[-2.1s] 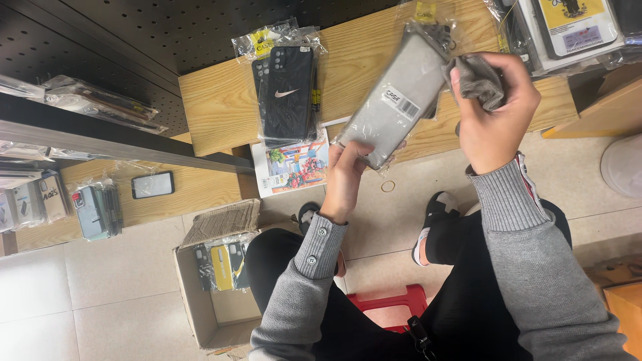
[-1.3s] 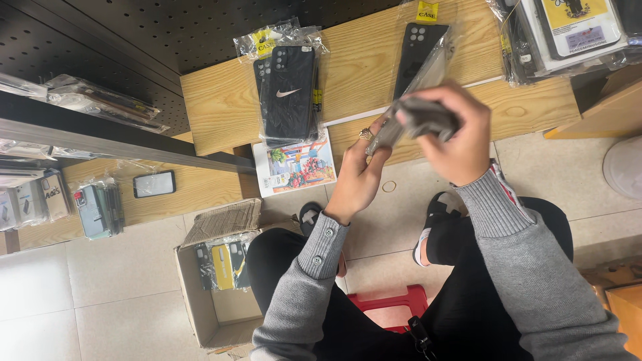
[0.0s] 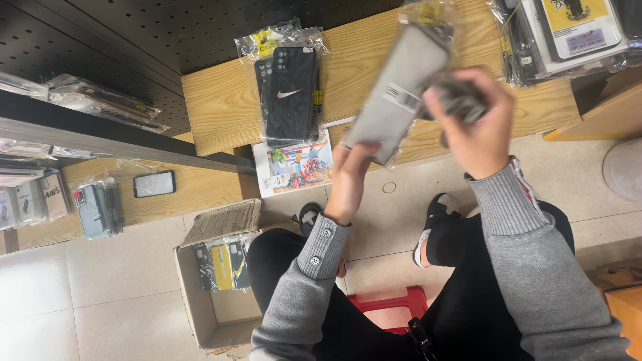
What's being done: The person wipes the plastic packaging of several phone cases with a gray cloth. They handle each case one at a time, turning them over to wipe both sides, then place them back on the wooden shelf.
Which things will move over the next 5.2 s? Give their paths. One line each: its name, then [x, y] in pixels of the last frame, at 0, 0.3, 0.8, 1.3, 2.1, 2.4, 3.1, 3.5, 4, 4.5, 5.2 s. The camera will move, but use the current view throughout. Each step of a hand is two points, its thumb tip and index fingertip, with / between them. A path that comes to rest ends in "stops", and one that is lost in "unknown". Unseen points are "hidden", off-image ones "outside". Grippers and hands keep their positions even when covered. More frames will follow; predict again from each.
translucent gray phone case in plastic bag: [397, 95] [382, 93] [381, 92] [412, 113] [414, 87] [413, 98] [389, 87] [385, 79] [401, 86] [411, 98] [408, 92]
gray cloth: [457, 99] [439, 107] [427, 118] [477, 86] [412, 137] [461, 93] [417, 131] [411, 130] [450, 105] [486, 79] [424, 121]
left hand: [375, 147]/[374, 123] [369, 142]/[373, 130] [360, 144]/[361, 137] [389, 154]/[386, 157] [388, 145]/[395, 110] [386, 149]/[400, 106] [362, 125]/[360, 96] [364, 125]/[359, 107] [376, 131]/[368, 106] [390, 137]/[388, 104] [389, 134]/[380, 99]
right hand: [424, 93]/[439, 84] [411, 102]/[422, 90] [394, 118]/[405, 102] [453, 73]/[469, 67] [383, 136]/[387, 123] [434, 87]/[445, 78] [389, 133]/[391, 118] [387, 129]/[390, 114] [415, 103]/[428, 90] [459, 68]/[478, 63] [398, 119]/[405, 105]

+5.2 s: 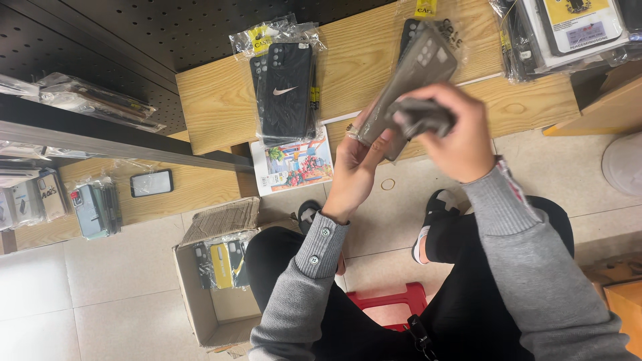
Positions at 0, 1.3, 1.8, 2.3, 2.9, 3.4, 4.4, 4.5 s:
translucent gray phone case in plastic bag: [407, 88] [407, 100] [399, 83] [387, 77] [385, 80] [408, 96] [415, 65] [435, 57]
gray cloth: [423, 117] [446, 97] [417, 121] [412, 132] [423, 125] [497, 74] [454, 113] [465, 110]
left hand: [388, 131]/[379, 95] [394, 138]/[393, 103] [380, 131]/[371, 96] [365, 126]/[352, 95] [360, 124]/[357, 101] [383, 134]/[380, 106] [405, 116]/[377, 104] [403, 112]/[387, 102]
right hand: [397, 116]/[405, 101] [416, 93]/[430, 82] [392, 117]/[398, 107] [392, 134]/[390, 118] [391, 132]/[398, 116] [474, 60]/[490, 57] [423, 96]/[437, 108] [438, 92]/[451, 102]

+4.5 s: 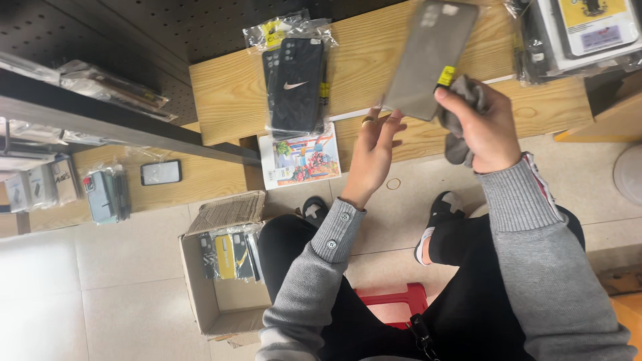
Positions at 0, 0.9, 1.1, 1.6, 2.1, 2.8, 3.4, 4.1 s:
translucent gray phone case in plastic bag: [431, 60] [389, 72] stops
black Nike phone case in plastic bag: [298, 85] [306, 80] [326, 70] [391, 93] [369, 89] [373, 91] [376, 90] [391, 103]
gray cloth: [460, 112] [506, 85] [486, 88] [431, 134] [423, 109] [416, 126] [408, 133] [445, 102]
left hand: [399, 114]/[385, 103] [334, 111]/[286, 80] [354, 109]/[309, 77] [387, 137]/[343, 89] [366, 120]/[364, 95] [362, 117]/[363, 101] [368, 125]/[373, 108] [388, 134]/[387, 106]
right hand: [435, 94]/[447, 104] [491, 70]/[505, 67] [466, 72]/[474, 67] [415, 102]/[412, 104] [396, 120]/[415, 95] [386, 128]/[390, 112] [386, 138]/[383, 123] [418, 93]/[431, 82]

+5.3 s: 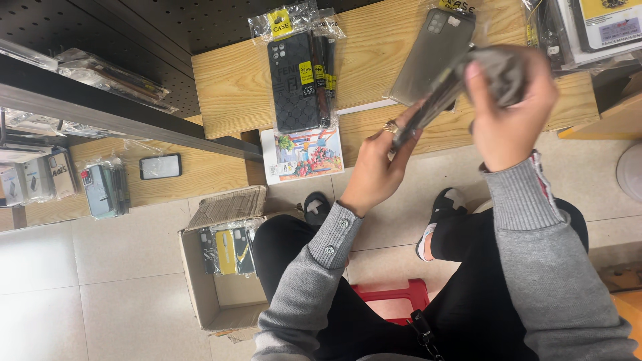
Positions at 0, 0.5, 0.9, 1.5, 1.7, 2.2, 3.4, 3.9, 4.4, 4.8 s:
black Nike phone case in plastic bag: [431, 102] [429, 100] [425, 92] [424, 87] [427, 84] [428, 81] [413, 81] [406, 82] stops
gray cloth: [499, 76] [486, 81] [467, 92] [453, 100] [435, 119] [431, 120] [465, 92] [462, 96] [461, 96] [448, 104]
left hand: [418, 137]/[422, 109] [416, 134]/[418, 102] [415, 131]/[412, 97] [385, 109]/[419, 102] [386, 114]/[408, 91] [386, 113]/[409, 83] [377, 107]/[391, 94] [365, 105]/[380, 90] [366, 105]/[383, 95] [364, 103]/[384, 101]
right hand: [471, 62]/[491, 54] [458, 68]/[477, 55] [439, 85]/[453, 74] [427, 90]/[437, 79] [408, 117]/[417, 104] [405, 121]/[414, 105] [441, 81]/[457, 68] [433, 87]/[448, 74] [434, 86]/[446, 77] [419, 99]/[431, 84]

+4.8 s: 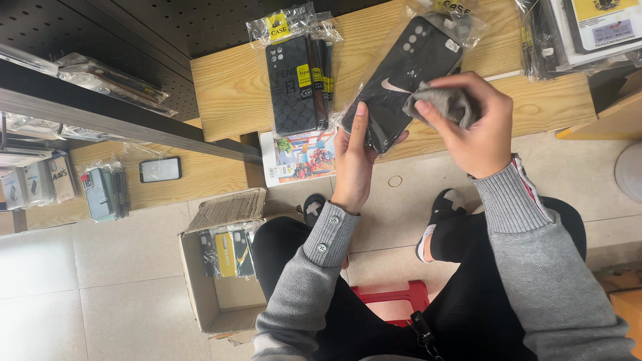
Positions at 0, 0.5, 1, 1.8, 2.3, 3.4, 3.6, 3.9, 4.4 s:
black Nike phone case in plastic bag: [402, 85] [434, 109] [402, 85] [404, 88] [403, 86] [435, 94] [435, 95] [432, 103] [442, 104]
gray cloth: [444, 106] [518, 69] [441, 111] [468, 95] [454, 103] [520, 71] [494, 86] [490, 82] [521, 72]
left hand: [362, 106]/[381, 103] [403, 124]/[412, 113] [361, 107]/[380, 101] [362, 106]/[379, 102] [360, 107]/[377, 100] [409, 131]/[417, 100] [413, 132]/[419, 100] [417, 134]/[424, 104] [419, 138]/[427, 108]
right hand: [416, 102]/[428, 87] [502, 52]/[515, 46] [413, 107]/[426, 95] [431, 86]/[446, 74] [417, 102]/[431, 84] [501, 53]/[510, 48] [464, 71]/[484, 59] [464, 70]/[478, 58] [499, 53]/[511, 48]

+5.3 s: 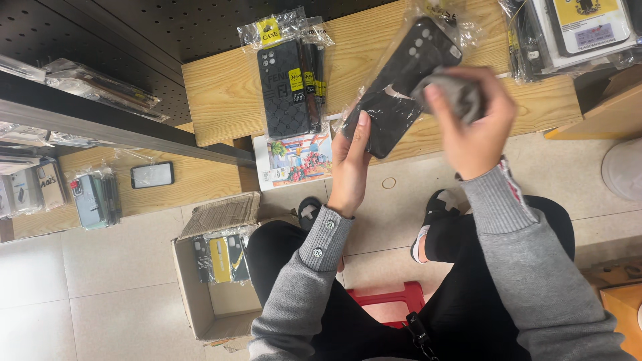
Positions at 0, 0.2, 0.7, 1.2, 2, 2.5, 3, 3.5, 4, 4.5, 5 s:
black Nike phone case in plastic bag: [401, 87] [401, 87] [401, 88] [393, 86] [423, 89] [429, 72] [374, 77] [408, 87] [401, 84] [442, 118] [429, 97]
gray cloth: [453, 96] [463, 95] [474, 89] [447, 103] [447, 126] [454, 120] [460, 98] [483, 79] [454, 92] [502, 72] [431, 115]
left hand: [365, 119]/[370, 102] [361, 117]/[368, 99] [359, 110]/[379, 107] [350, 111]/[368, 104] [404, 138]/[426, 107] [348, 120]/[370, 107] [359, 108]/[386, 108] [386, 120]/[405, 115] [381, 121]/[394, 107] [409, 151]/[403, 167] [402, 140]/[391, 163]
right hand: [431, 85]/[442, 76] [437, 84]/[446, 74] [438, 73]/[452, 68] [417, 95]/[431, 83] [444, 82]/[441, 106] [457, 69]/[455, 96] [438, 88]/[439, 94] [462, 68]/[476, 70] [429, 87]/[445, 84] [488, 55]/[500, 60] [407, 102]/[419, 93]

